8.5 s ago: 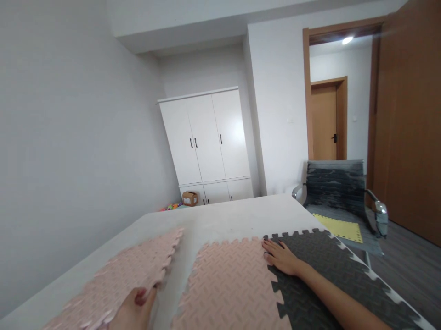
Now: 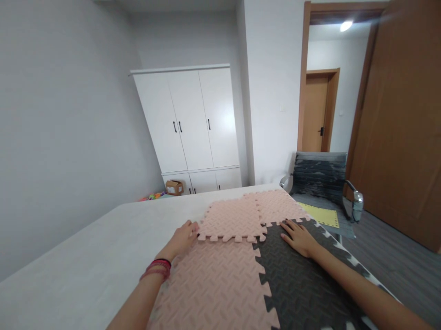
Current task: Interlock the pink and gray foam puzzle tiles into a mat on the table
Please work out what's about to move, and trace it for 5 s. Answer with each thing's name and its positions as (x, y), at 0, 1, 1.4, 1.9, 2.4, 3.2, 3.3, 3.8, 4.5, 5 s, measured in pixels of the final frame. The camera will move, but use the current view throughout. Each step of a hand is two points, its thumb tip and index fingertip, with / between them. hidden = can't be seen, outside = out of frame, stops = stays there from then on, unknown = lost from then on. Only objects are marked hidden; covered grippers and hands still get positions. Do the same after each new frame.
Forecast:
pink foam puzzle tile: (232, 218) (218, 215) stops
left hand: (197, 231)/(196, 233) (190, 233)/(187, 231) (191, 234)/(187, 232) (191, 233)/(188, 235) (194, 235)/(191, 233) (204, 238)/(211, 229) (208, 238)/(212, 229) (217, 241)/(214, 230) (219, 241)/(224, 231) (205, 247)/(204, 235)
right hand: (282, 235)/(281, 224) (281, 233)/(281, 224) (253, 226)/(249, 221) (246, 217)/(243, 214) (249, 222)/(248, 220) (246, 225)/(246, 221) (246, 226)/(246, 223) (247, 228)/(246, 228) (227, 238)/(227, 233) (243, 242)/(242, 235)

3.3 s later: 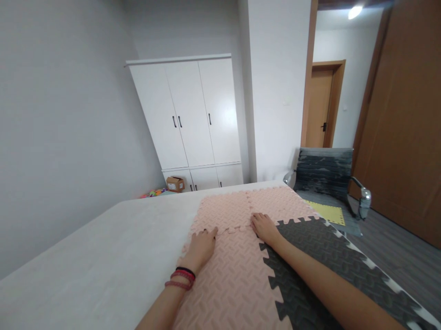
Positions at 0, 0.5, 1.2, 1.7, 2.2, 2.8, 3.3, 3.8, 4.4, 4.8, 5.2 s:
left hand: (213, 238)/(217, 228) (223, 241)/(219, 229) (225, 241)/(230, 231) (210, 247)/(208, 234) (235, 236)/(232, 228) (257, 246)/(247, 227) (257, 245)/(246, 227) unknown
right hand: (252, 224)/(252, 222) (254, 227)/(253, 227) (234, 238)/(232, 233) (250, 243)/(249, 235) (255, 242)/(252, 238) (251, 221)/(250, 217) (245, 213)/(247, 207) (242, 208)/(245, 200) (240, 202)/(243, 195) (239, 199)/(243, 194) (238, 197)/(242, 193)

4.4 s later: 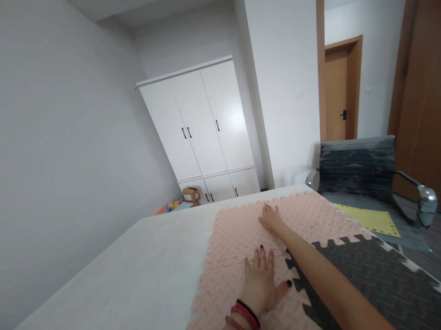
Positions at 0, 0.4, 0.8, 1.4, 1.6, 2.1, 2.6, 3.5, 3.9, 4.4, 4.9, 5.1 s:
pink foam puzzle tile: (313, 216) (313, 216) (313, 216) (313, 216) (313, 216) (313, 216) (313, 216) (306, 216) stops
pink foam puzzle tile: (229, 298) (229, 298) (229, 298) (229, 298) (229, 298) (229, 298) (229, 298) (248, 289) (247, 279) (245, 281) (234, 264) (234, 264)
dark gray foam puzzle tile: (372, 285) (372, 285) (372, 285) (372, 285) (372, 285) (372, 285) (372, 285) (346, 273) (338, 266) (337, 270) (339, 267) (339, 267)
left hand: (291, 281)/(272, 251) (292, 277)/(273, 250) (290, 277)/(272, 249) (291, 283)/(272, 253) (292, 282)/(271, 252) (291, 286)/(272, 253) (223, 245)/(217, 240) (226, 249)/(217, 239) (223, 231)/(217, 229) (225, 233)/(220, 228) (268, 217)/(265, 208) (279, 218)/(275, 211)
right hand: (261, 217)/(263, 208) (258, 212)/(262, 205) (257, 210)/(261, 204) (283, 213)/(283, 204) (263, 216)/(264, 206) (280, 216)/(280, 205) (345, 223)/(342, 212) (342, 221)/(340, 212) (334, 214)/(333, 213) (334, 215)/(331, 212) (329, 213)/(332, 211) (329, 211)/(331, 211)

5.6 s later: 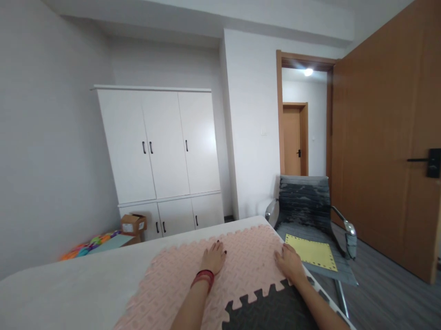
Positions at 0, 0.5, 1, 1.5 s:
left hand: (227, 253)/(224, 243) outside/(242, 304) outside/(247, 311) outside
right hand: (277, 251)/(281, 248) (279, 250)/(282, 249) (279, 255)/(270, 243) outside/(252, 308)

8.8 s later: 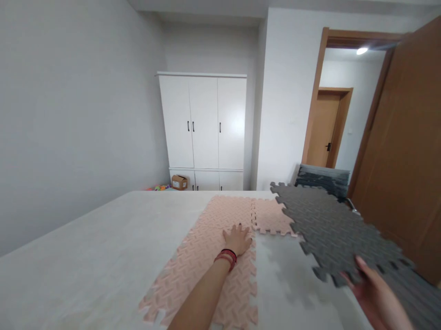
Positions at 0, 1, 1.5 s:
dark gray foam puzzle tile: (331, 229) (275, 214) hidden
right hand: (356, 260)/(353, 265) (276, 219)/(277, 225) unknown

